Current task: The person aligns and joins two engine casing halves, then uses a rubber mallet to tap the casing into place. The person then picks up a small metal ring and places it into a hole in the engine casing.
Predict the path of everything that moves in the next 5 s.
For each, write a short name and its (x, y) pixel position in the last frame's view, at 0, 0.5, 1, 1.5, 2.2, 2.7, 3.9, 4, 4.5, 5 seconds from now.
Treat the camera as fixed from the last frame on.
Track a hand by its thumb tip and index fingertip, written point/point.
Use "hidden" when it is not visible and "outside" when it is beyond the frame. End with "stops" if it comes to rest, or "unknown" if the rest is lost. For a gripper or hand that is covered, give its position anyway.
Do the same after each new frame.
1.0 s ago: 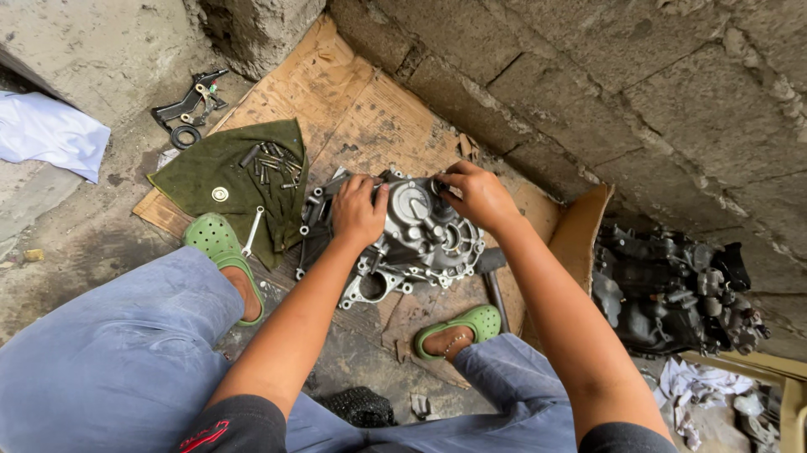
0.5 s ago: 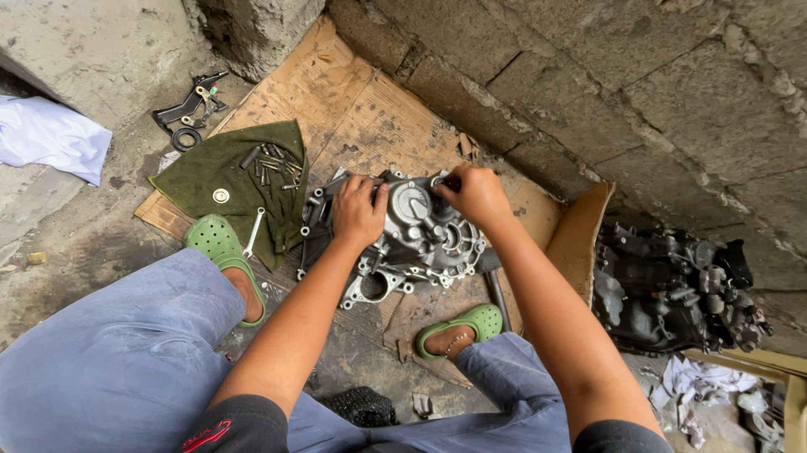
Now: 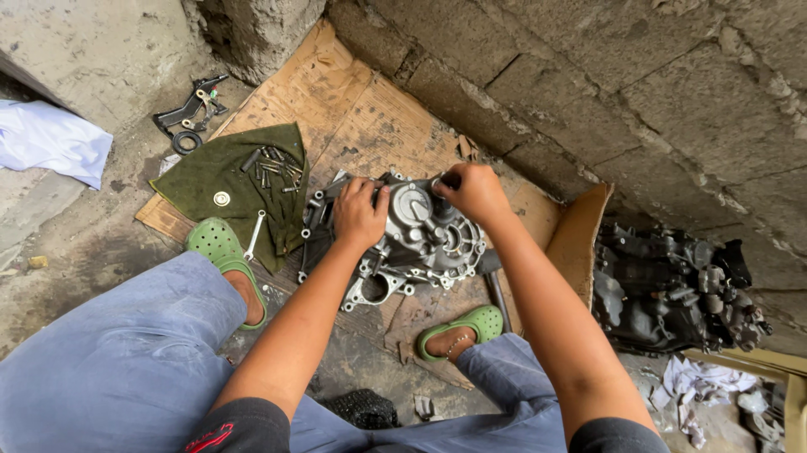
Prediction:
silver engine casing half: (407, 242) (408, 241) (408, 242) (403, 240) (406, 239) (409, 236) (433, 235) (431, 236) (420, 238) (420, 235)
left hand: (386, 189)/(380, 187) (387, 188)/(380, 187) (387, 188)/(380, 186) (387, 187)/(379, 184) (388, 186)/(380, 184) (385, 183)/(377, 180) (374, 180)/(361, 183) (376, 179)/(362, 182) (383, 175)/(367, 173) (385, 175)/(370, 174)

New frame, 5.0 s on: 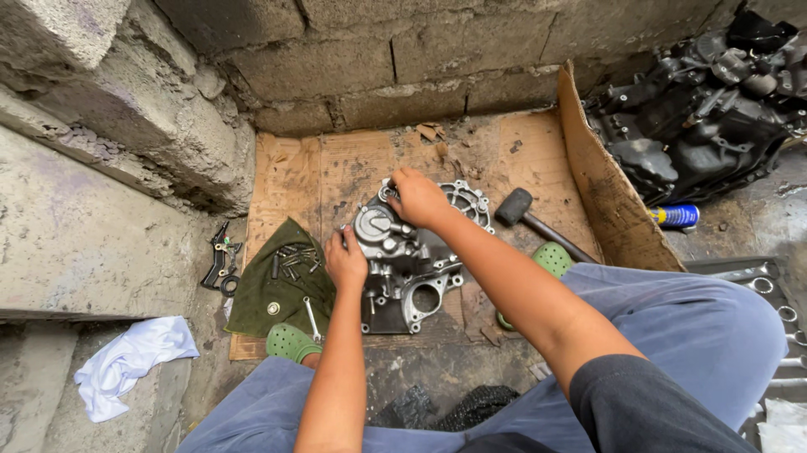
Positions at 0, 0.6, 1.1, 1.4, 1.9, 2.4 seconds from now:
right hand: (389, 200)/(395, 186) (359, 131)/(361, 121) (389, 146)/(386, 152) (429, 175)/(412, 181) (398, 204)/(394, 194) (398, 208)/(394, 197)

